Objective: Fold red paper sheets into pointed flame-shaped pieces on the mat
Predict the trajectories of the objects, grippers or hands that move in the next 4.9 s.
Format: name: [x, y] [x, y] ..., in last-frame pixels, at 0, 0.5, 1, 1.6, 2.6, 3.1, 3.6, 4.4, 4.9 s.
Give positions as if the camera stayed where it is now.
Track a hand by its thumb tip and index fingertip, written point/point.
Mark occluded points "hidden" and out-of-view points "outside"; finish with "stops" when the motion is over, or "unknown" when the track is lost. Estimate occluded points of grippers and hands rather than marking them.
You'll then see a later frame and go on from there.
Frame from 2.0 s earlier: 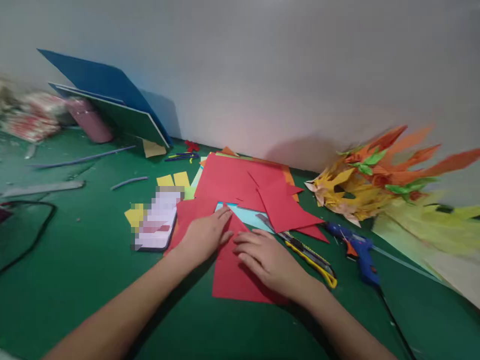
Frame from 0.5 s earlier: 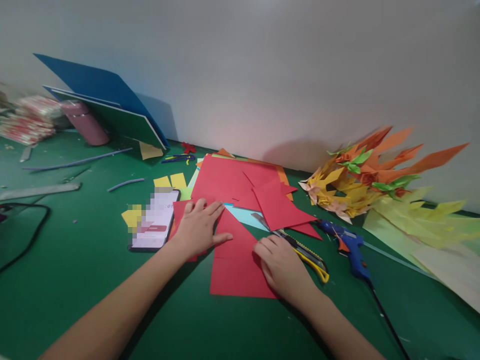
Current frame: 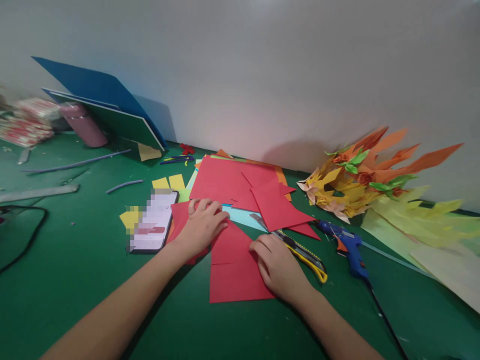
red paper sheet with diagonal creases: [234, 264] [217, 240] [258, 214] [282, 229] [277, 237] [230, 257] [228, 253] [232, 256] [235, 250]
red paper scrap strip: [181, 218] [166, 207] [171, 212] [177, 212] [204, 224] [198, 228] [177, 223] [190, 221] [190, 221]
left hand: [224, 220]/[227, 219] [202, 201]/[207, 206] [212, 203]/[215, 207] [224, 228]/[222, 206] [193, 215]/[203, 213] [211, 222]/[206, 222] [215, 220]/[213, 214] [230, 241]/[232, 243] [226, 228]/[229, 239]
right hand: [261, 254]/[249, 255] [260, 254]/[248, 255] [256, 256]/[255, 237] [285, 237]/[283, 232] [286, 246]/[282, 233] [249, 266]/[236, 263] [245, 271]/[235, 266] [251, 272]/[244, 274] [247, 253]/[248, 256]

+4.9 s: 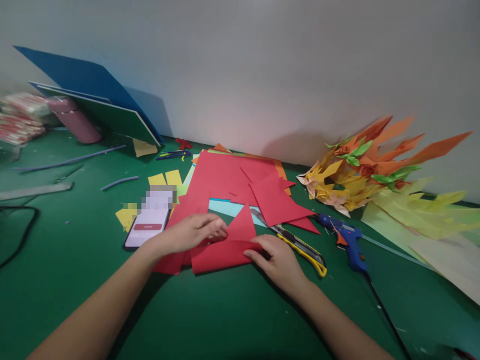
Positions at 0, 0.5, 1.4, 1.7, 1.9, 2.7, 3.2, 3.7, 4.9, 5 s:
red paper sheet with diagonal creases: [233, 246] [236, 244] [238, 242] [239, 243] [239, 243] [240, 241] [240, 242] [239, 241] [243, 239] [243, 238]
left hand: [224, 224]/[227, 235] [217, 245]/[232, 244] [223, 248]/[233, 251] [223, 247]/[232, 249] [222, 247]/[232, 249] [224, 247]/[233, 250] [223, 249]/[234, 251] [223, 246]/[234, 252] stops
right hand: [245, 248]/[246, 252] [248, 240]/[247, 238] [249, 244]/[245, 245] [250, 244]/[245, 243] [251, 244]/[245, 243] [258, 249]/[250, 253] [266, 256]/[250, 259] [258, 260]/[241, 263] [223, 279]/[197, 268] [221, 279]/[196, 270]

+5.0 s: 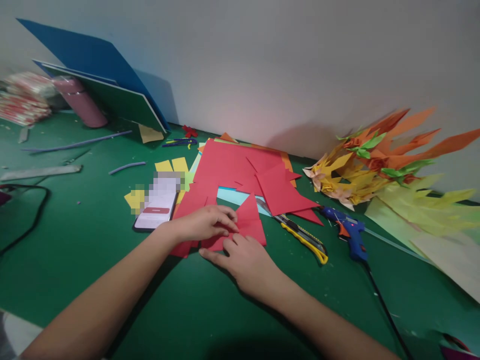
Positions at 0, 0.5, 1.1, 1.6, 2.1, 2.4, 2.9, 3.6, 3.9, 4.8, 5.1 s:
yellow and black utility knife: [303, 237] [303, 237] [303, 237] [292, 228] [293, 231] [285, 238] [288, 235] [290, 235] [291, 236] [291, 239] [292, 242]
left hand: [226, 230]/[238, 237] [227, 232]/[237, 237] [230, 241]/[236, 236] [231, 241]/[229, 245] [229, 236]/[226, 248] [229, 238]/[230, 246] [236, 249]/[243, 237] [234, 244]/[248, 230] [235, 245]/[245, 232] [239, 233]/[245, 232] [235, 231]/[246, 231]
right hand: [225, 261]/[201, 252] [260, 254]/[244, 247] [296, 242]/[276, 236] [297, 233]/[287, 220] [299, 238]/[289, 223] [297, 242]/[276, 231] [283, 238]/[265, 232] [287, 238]/[267, 233] [289, 239]/[267, 235] [287, 242]/[267, 237] [286, 244]/[266, 239]

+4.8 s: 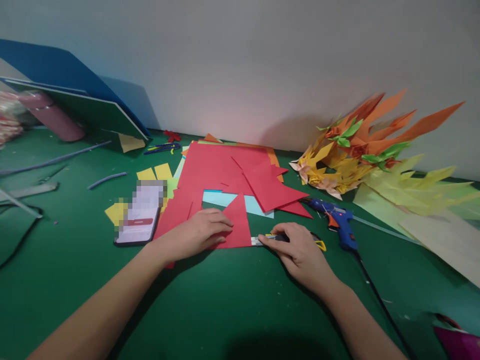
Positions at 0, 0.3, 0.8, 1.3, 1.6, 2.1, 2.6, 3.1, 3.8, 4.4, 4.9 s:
yellow and black utility knife: [281, 238] [281, 241] [279, 247] [273, 249] [270, 250] [268, 251] [257, 254] [259, 250] [260, 248] [258, 250] [253, 251]
left hand: [226, 238]/[234, 236] [223, 236]/[235, 234] [221, 237]/[235, 237] [221, 236]/[236, 238] [223, 234]/[236, 239] [224, 233]/[238, 239] [224, 233]/[238, 239] [216, 239]/[228, 243] [219, 250]/[232, 238] [216, 249]/[233, 240] [214, 236]/[233, 241]
right hand: [277, 242]/[257, 238] [276, 244]/[256, 240] [277, 250]/[256, 246] [266, 255]/[253, 246] [261, 256]/[249, 246] [262, 257]/[249, 250] [253, 258]/[249, 257] [257, 254]/[252, 253] [259, 254]/[252, 251] [258, 256]/[251, 253] [250, 257]/[242, 253]

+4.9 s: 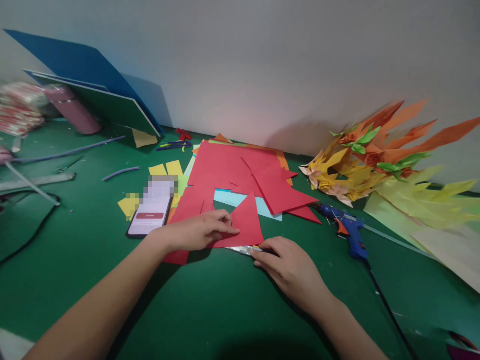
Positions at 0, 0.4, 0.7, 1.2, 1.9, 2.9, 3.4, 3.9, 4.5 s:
red paper sheet with diagonal creases: [245, 226] [244, 226] [244, 226] [243, 226] [243, 224] [244, 227] [246, 225] [239, 200] [244, 219]
yellow and black utility knife: [260, 251] [255, 252] [250, 252] [245, 252] [241, 252] [318, 240] [312, 225] [326, 238] [326, 238]
left hand: [222, 233]/[241, 240] [222, 233]/[243, 240] [222, 233]/[243, 239] [224, 231]/[243, 239] [223, 231]/[242, 239] [235, 248]/[243, 217] [230, 237]/[248, 214] [230, 209]/[226, 192] [235, 218]/[232, 205]
right hand: [258, 257]/[249, 253] [253, 257]/[246, 254] [249, 258]/[243, 254] [243, 258]/[238, 253] [240, 258]/[234, 253] [319, 239]/[314, 240] [305, 220]/[303, 221] [298, 241]/[287, 248] [258, 225]/[260, 240]

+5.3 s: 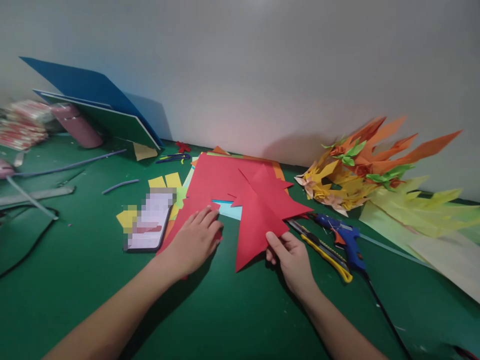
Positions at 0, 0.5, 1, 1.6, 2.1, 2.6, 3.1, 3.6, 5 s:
red paper sheet with diagonal creases: [259, 222] [260, 221] [257, 236] [240, 235] [239, 241] [237, 247] [239, 248] [243, 247] [262, 247]
red paper offcut strip: [204, 213] [186, 222] stops
left hand: [218, 238]/[220, 231] [242, 247]/[237, 213] [263, 266]/[246, 216] [228, 234]/[228, 225] [228, 240]/[229, 228] [224, 243]/[228, 232] [233, 251]/[237, 238] [226, 220]/[235, 229] [251, 250]/[242, 247]
right hand: [266, 232]/[267, 245] [266, 231]/[270, 247] [258, 247]/[260, 260] [262, 236]/[264, 248] [270, 268]/[256, 236] [255, 262]/[250, 237] [259, 252]/[254, 250] [262, 245]/[263, 252] [253, 246]/[255, 238]

